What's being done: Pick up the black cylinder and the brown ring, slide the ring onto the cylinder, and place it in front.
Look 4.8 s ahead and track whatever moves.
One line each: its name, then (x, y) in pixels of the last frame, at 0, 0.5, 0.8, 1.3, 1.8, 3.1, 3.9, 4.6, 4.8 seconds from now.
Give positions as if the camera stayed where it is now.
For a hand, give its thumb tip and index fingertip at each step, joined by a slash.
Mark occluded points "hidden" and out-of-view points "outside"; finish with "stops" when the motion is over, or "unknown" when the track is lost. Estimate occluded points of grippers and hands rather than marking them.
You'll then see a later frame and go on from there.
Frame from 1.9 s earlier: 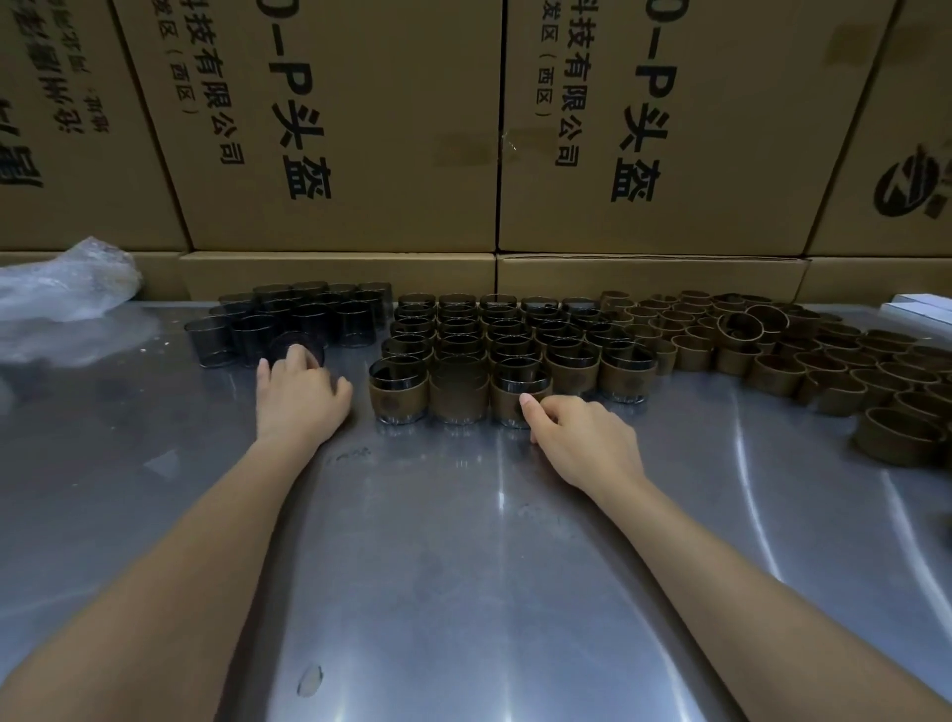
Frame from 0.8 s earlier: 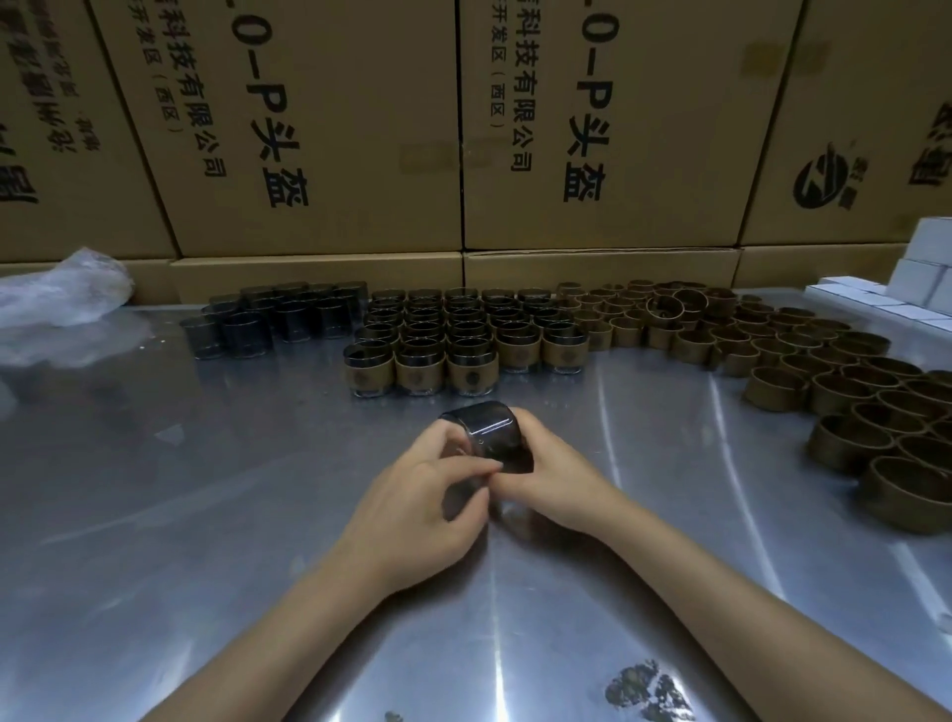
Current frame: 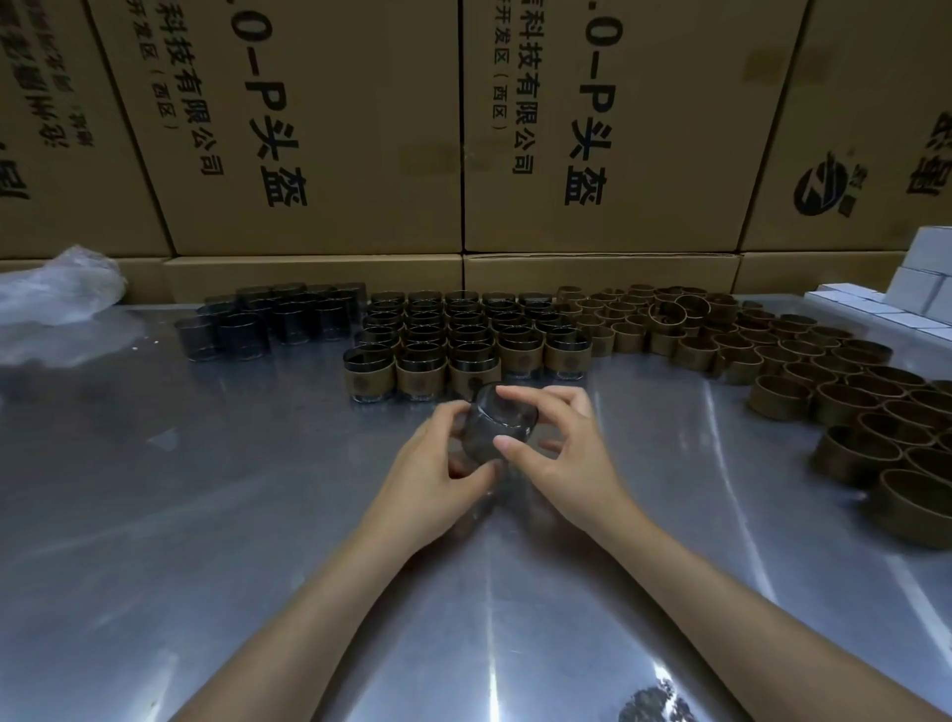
black glass cylinder: (498, 424) (501, 441) (501, 442) (501, 442) (501, 442) (501, 442) (497, 448) (510, 437) (508, 436)
brown ring: (778, 397) (778, 397) (778, 397) (744, 390) (711, 382) (512, 403) (504, 408) (516, 381) (513, 378)
left hand: (503, 459)/(479, 403) (502, 465)/(476, 416) (500, 463)/(470, 409) (500, 468)/(472, 410) (506, 467)/(484, 419) (485, 401)/(491, 394) (488, 415)/(510, 412) (500, 395)/(534, 410) (491, 386)/(532, 405)
right hand: (494, 437)/(498, 388) (526, 415)/(526, 376) (664, 412)/(673, 399) (692, 383)/(733, 398) (681, 403)/(691, 392) (522, 403)/(522, 356) (508, 408)/(502, 407) (522, 393)/(492, 407) (525, 389)/(494, 398)

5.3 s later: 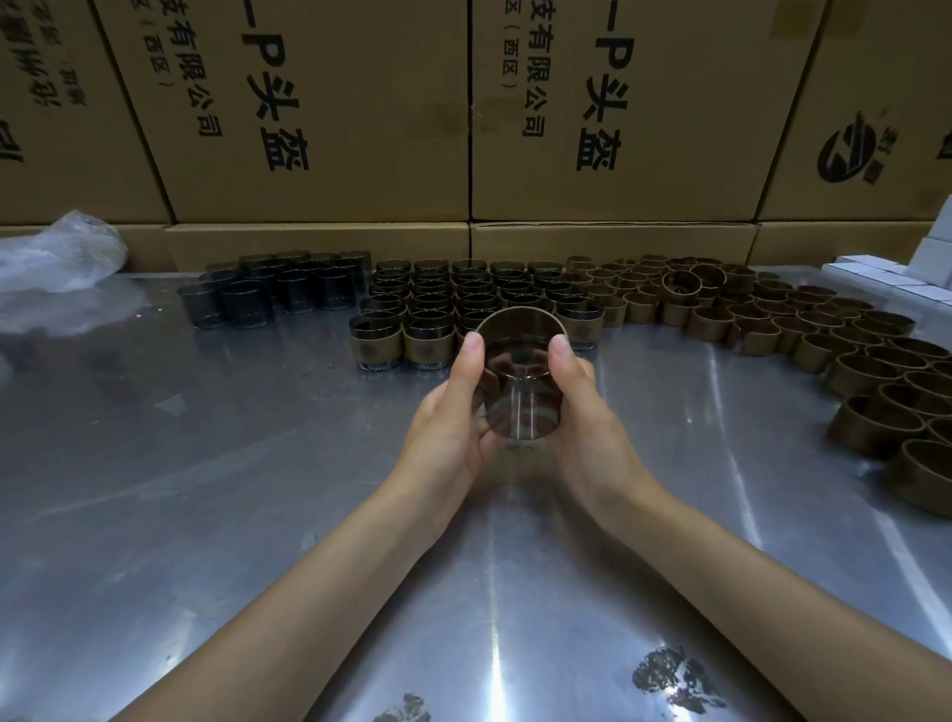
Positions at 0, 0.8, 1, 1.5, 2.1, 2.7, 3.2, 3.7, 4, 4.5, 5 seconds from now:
black glass cylinder: (521, 395) (516, 380) (518, 376) (526, 370) (536, 457) (521, 444) (529, 400) (544, 346) (538, 344) stops
brown ring: (521, 350) (519, 366) (519, 375) (527, 385) (535, 443) (521, 434) (528, 412) (544, 355) (538, 352) stops
left hand: (482, 335)/(528, 354) (487, 342)/(518, 370) (486, 346)/(520, 375) (480, 356)/(535, 365) (493, 356)/(513, 435) (493, 350)/(512, 437) (407, 346)/(410, 344) (371, 352)/(339, 337) (379, 358)/(347, 322) (373, 360)/(339, 327) (314, 343)/(318, 325)
right hand: (546, 344)/(514, 357) (550, 365)/(503, 375) (555, 374)/(509, 370) (569, 354)/(509, 362) (553, 345)/(550, 431) (528, 345)/(519, 428) (514, 425)/(540, 358) (532, 357)/(570, 309) (533, 354)/(568, 330) (528, 354)/(579, 318) (448, 396)/(456, 398)

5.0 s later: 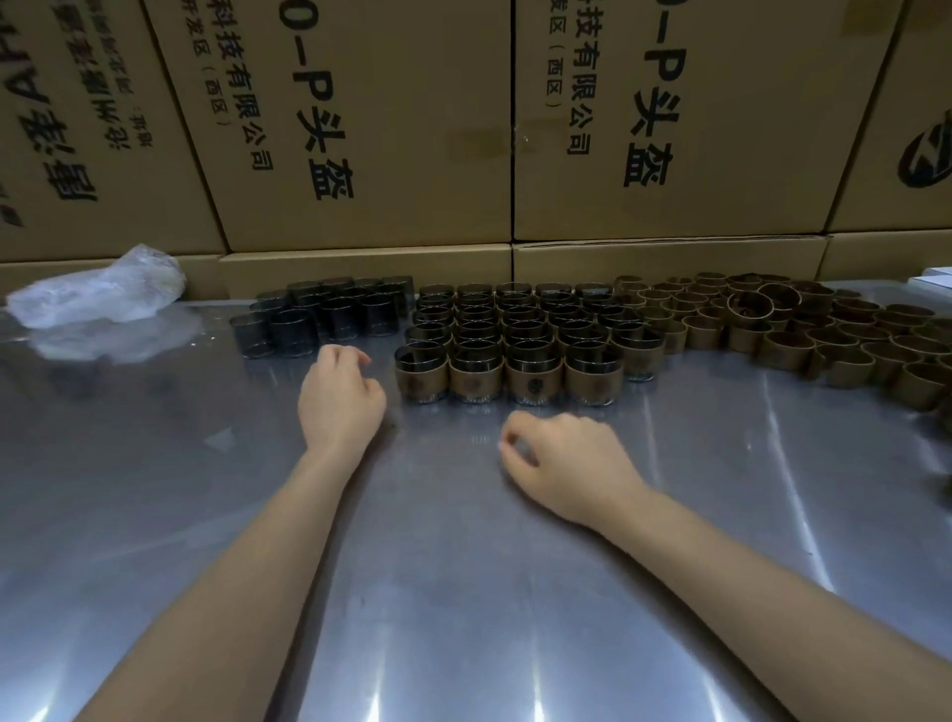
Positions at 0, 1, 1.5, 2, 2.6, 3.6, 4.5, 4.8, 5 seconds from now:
black glass cylinder: (295, 332) (308, 337) (345, 396) (518, 462) (560, 446) (565, 450) (560, 451) (559, 454) (557, 460)
brown ring: (840, 366) (840, 366) (840, 366) (840, 366) (840, 366) (840, 366) (749, 358) (610, 383) (570, 410)
left hand: (359, 377)/(363, 358) (332, 364)/(326, 371) (361, 416)/(369, 409) (498, 422)/(524, 412) (509, 452)/(528, 413) (547, 477)/(571, 414) (545, 471)/(568, 416) (551, 432)/(554, 395) (556, 415)/(573, 395)
right hand: (500, 437)/(508, 438) (478, 443)/(479, 438) (486, 436)/(488, 432) (477, 494)/(526, 415) (524, 450)/(562, 384) (725, 384)/(774, 359) (741, 373)/(751, 372) (600, 420)/(613, 423) (559, 442)/(569, 442)

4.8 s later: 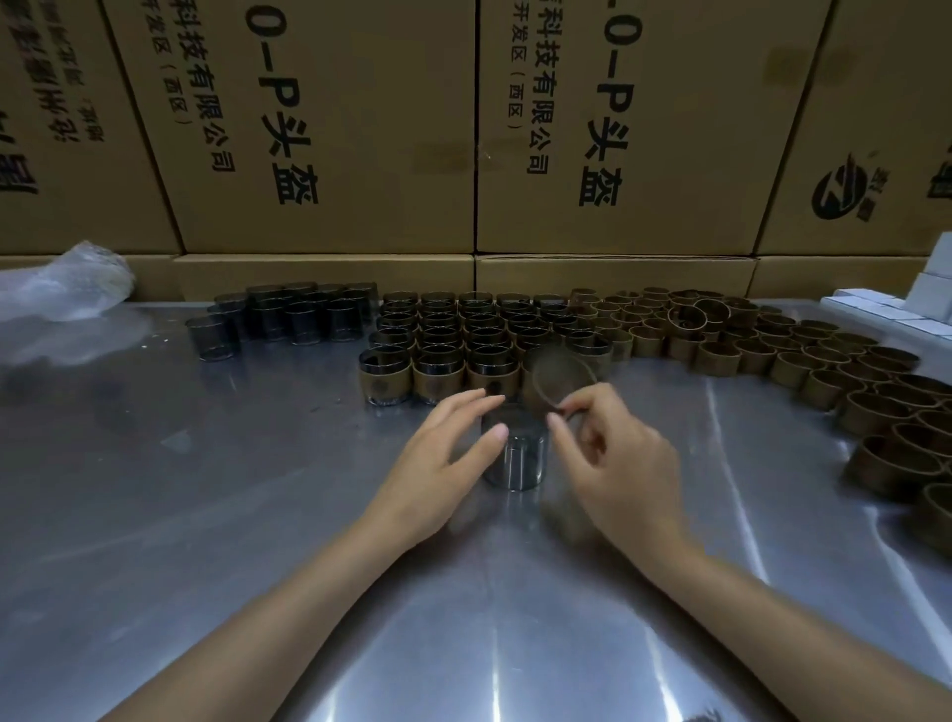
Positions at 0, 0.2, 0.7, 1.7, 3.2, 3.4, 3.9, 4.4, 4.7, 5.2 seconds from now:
black glass cylinder: (515, 447) (512, 451) (512, 451) (530, 426) (528, 431) (534, 428) (537, 417) (525, 478) (534, 446) (609, 397)
brown ring: (559, 381) (523, 404) (512, 408) (526, 391) (529, 422) (533, 441) (538, 433) (526, 487) (534, 460) (610, 407)
left hand: (507, 426)/(511, 394) (511, 409)/(528, 393) (503, 412)/(524, 400) (514, 399)/(521, 404) (497, 405)/(536, 420) (506, 408)/(543, 424) (500, 413)/(548, 417) (493, 408)/(507, 462) (491, 419)/(527, 423) (367, 390)/(356, 361)
right hand: (551, 415)/(562, 418) (514, 435)/(523, 435) (539, 416)/(530, 379) (533, 398)/(516, 389) (563, 418)/(523, 412) (583, 411)/(524, 407) (597, 397)/(519, 397) (514, 444)/(523, 466) (536, 453)/(549, 447) (591, 397)/(635, 366)

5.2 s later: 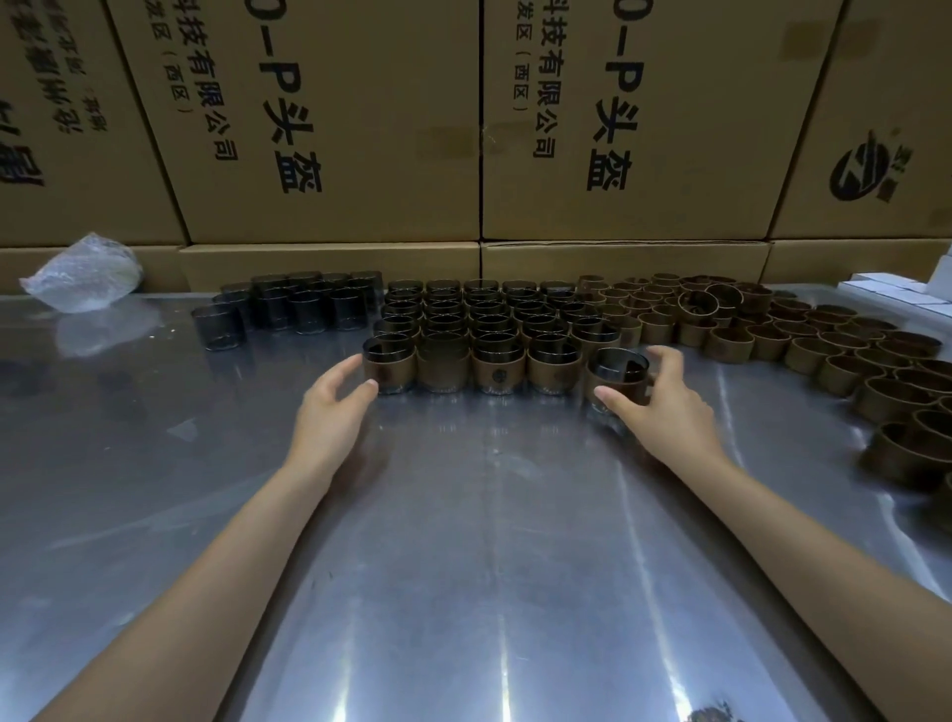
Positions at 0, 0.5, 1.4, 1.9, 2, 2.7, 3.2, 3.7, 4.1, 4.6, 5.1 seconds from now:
black glass cylinder: (617, 384) (613, 366) stops
brown ring: (617, 395) (613, 375) stops
black glass cylinder: (219, 327) (219, 327) (219, 327) (219, 327) (219, 327) (219, 327) (233, 315) (242, 363) (270, 413) (470, 408) (473, 414)
left hand: (371, 378)/(360, 349) (376, 376)/(345, 347) (318, 380)/(325, 352) (323, 372)/(338, 349) (300, 373)/(310, 350) (278, 343)/(261, 324) (273, 346)/(254, 354) (301, 392)/(283, 404) (344, 437)/(322, 452) (500, 461)/(515, 448) (437, 404)/(449, 379)
right hand: (598, 384)/(644, 352) (593, 365)/(636, 357) (603, 359)/(603, 363) (427, 448)/(432, 437) (426, 450)/(430, 439) (423, 454)/(434, 433) (427, 449)/(434, 435) (437, 441)/(441, 444) (453, 464)/(454, 464) (483, 408)/(500, 388) (470, 438)/(492, 385)

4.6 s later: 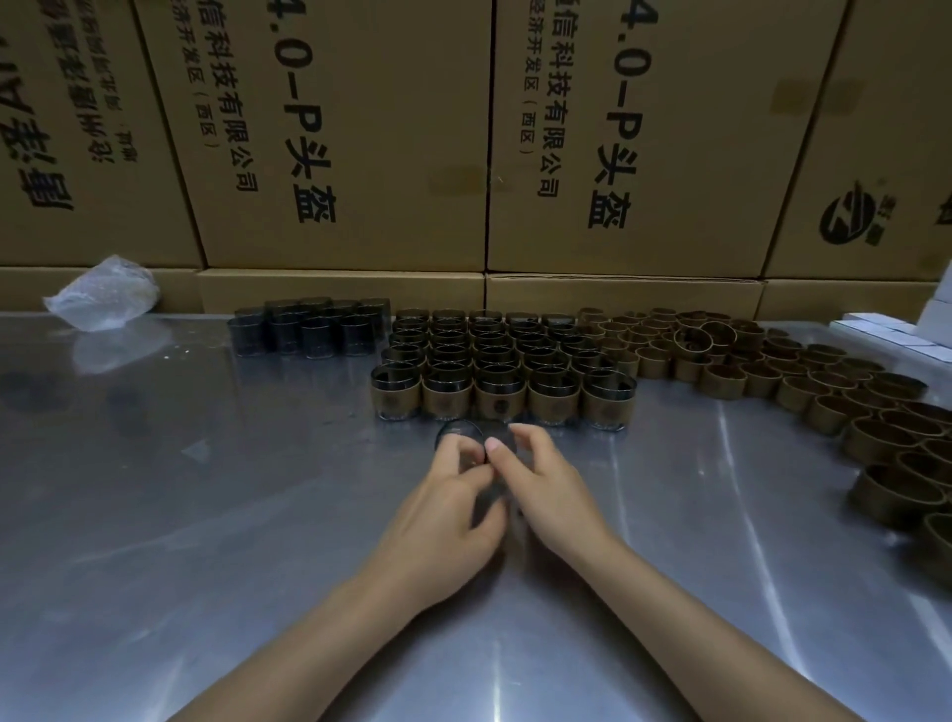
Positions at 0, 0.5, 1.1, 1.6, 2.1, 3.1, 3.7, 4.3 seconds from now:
black glass cylinder: (474, 442) (477, 447) (513, 464) (516, 473) stops
brown ring: (620, 362) (620, 362) (620, 362) (620, 362) (620, 362) (620, 403) (526, 425) (516, 441)
left hand: (501, 492)/(516, 479) (442, 435)/(455, 411) (494, 499)/(497, 450) (495, 494)/(498, 450) (497, 497)/(502, 450) (494, 500)/(496, 450) (519, 436)/(530, 443) (512, 442)/(531, 415)
right hand: (486, 440)/(502, 419) (473, 468)/(495, 418) (498, 467)/(517, 417) (644, 421)/(654, 407) (645, 390)/(642, 343) (619, 405)/(613, 407) (509, 448)/(517, 451) (513, 445)/(494, 391)

